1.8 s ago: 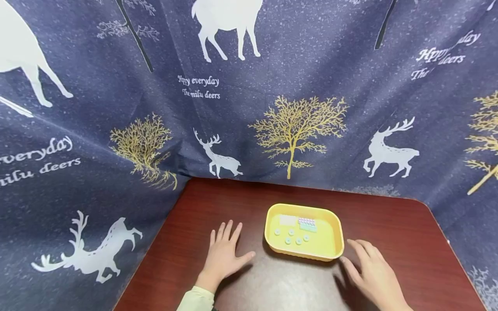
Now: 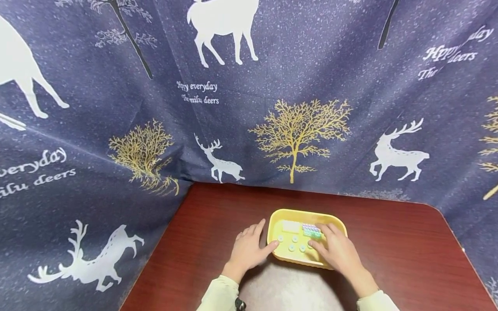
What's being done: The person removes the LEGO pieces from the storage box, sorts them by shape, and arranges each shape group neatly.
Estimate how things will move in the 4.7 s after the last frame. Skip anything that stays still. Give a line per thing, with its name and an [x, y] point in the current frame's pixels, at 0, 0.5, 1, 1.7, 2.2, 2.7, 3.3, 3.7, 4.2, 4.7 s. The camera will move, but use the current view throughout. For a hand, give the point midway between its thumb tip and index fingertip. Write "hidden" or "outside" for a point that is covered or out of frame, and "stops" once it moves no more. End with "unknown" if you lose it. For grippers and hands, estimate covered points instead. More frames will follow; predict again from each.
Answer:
light green rectangular LEGO brick: [311, 233] [311, 233] [311, 233] [309, 235] [308, 235] [309, 238] [310, 239] [314, 241] [310, 247] [300, 257]
right hand: [312, 234] [308, 233] [307, 234] [307, 235] [306, 237] [308, 240] [310, 242] [310, 244] [306, 249] [296, 258]

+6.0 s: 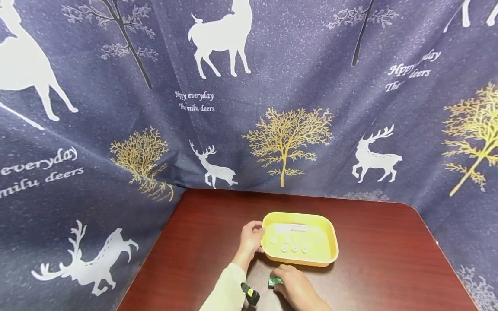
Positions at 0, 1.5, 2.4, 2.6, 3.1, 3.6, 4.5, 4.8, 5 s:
right hand: [273, 287] [272, 274] [289, 244] [290, 239] [294, 231] [296, 226] [291, 229] stops

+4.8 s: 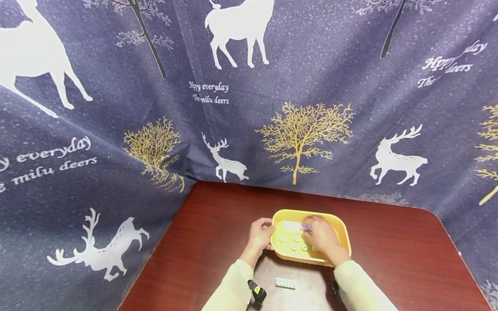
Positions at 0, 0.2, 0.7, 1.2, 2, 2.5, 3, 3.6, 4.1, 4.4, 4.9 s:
purple rectangular LEGO brick: [307, 228] [306, 228] [306, 229] [306, 228] [307, 229] [310, 234] [312, 246] [313, 257] [311, 269] [312, 276] [313, 286]
right hand: [303, 230] [305, 231] [306, 231] [303, 230] [305, 232] [307, 238] [309, 248] [308, 260] [307, 272] [308, 279] [309, 290]

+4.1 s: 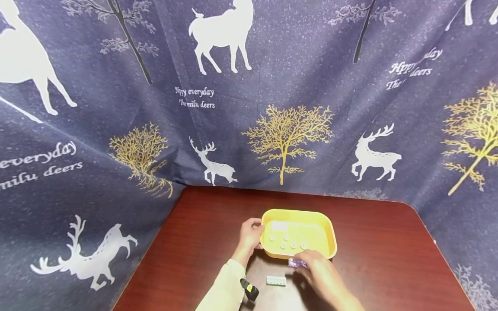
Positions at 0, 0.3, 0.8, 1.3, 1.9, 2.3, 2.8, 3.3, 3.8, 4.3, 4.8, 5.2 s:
purple rectangular LEGO brick: [299, 263] [300, 270] [301, 280] [303, 283] stops
right hand: [295, 267] [296, 274] [298, 285] [299, 289] [299, 288] [298, 281] [295, 265] [294, 248] [288, 237] [284, 234] [282, 234] [279, 232]

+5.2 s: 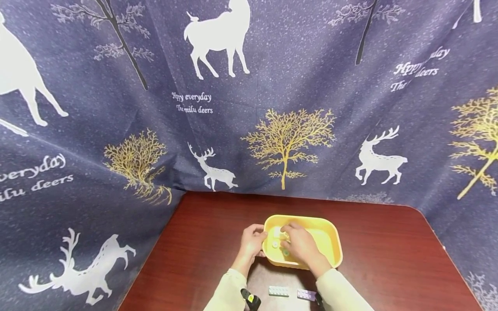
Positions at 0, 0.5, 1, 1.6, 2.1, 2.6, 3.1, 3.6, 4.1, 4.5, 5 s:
yellow rectangular LEGO brick: [282, 236] [282, 237] [283, 239] [282, 242] [284, 243] [284, 242] [285, 243] [292, 241] [304, 241] [311, 245] [319, 252]
right hand: [281, 239] [279, 240] [283, 245] [288, 243] [286, 246] [285, 245] [285, 246] [290, 243] [301, 243] [306, 246] [313, 252]

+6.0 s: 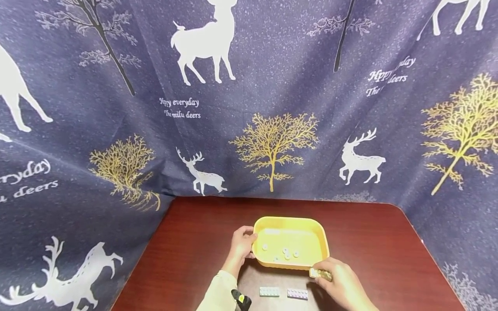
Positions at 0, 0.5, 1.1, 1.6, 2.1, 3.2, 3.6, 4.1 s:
yellow rectangular LEGO brick: [321, 274] [324, 284] [323, 292] stops
right hand: [313, 276] [319, 288] [320, 298] [320, 298] [322, 296] [303, 248] [292, 241] [282, 238]

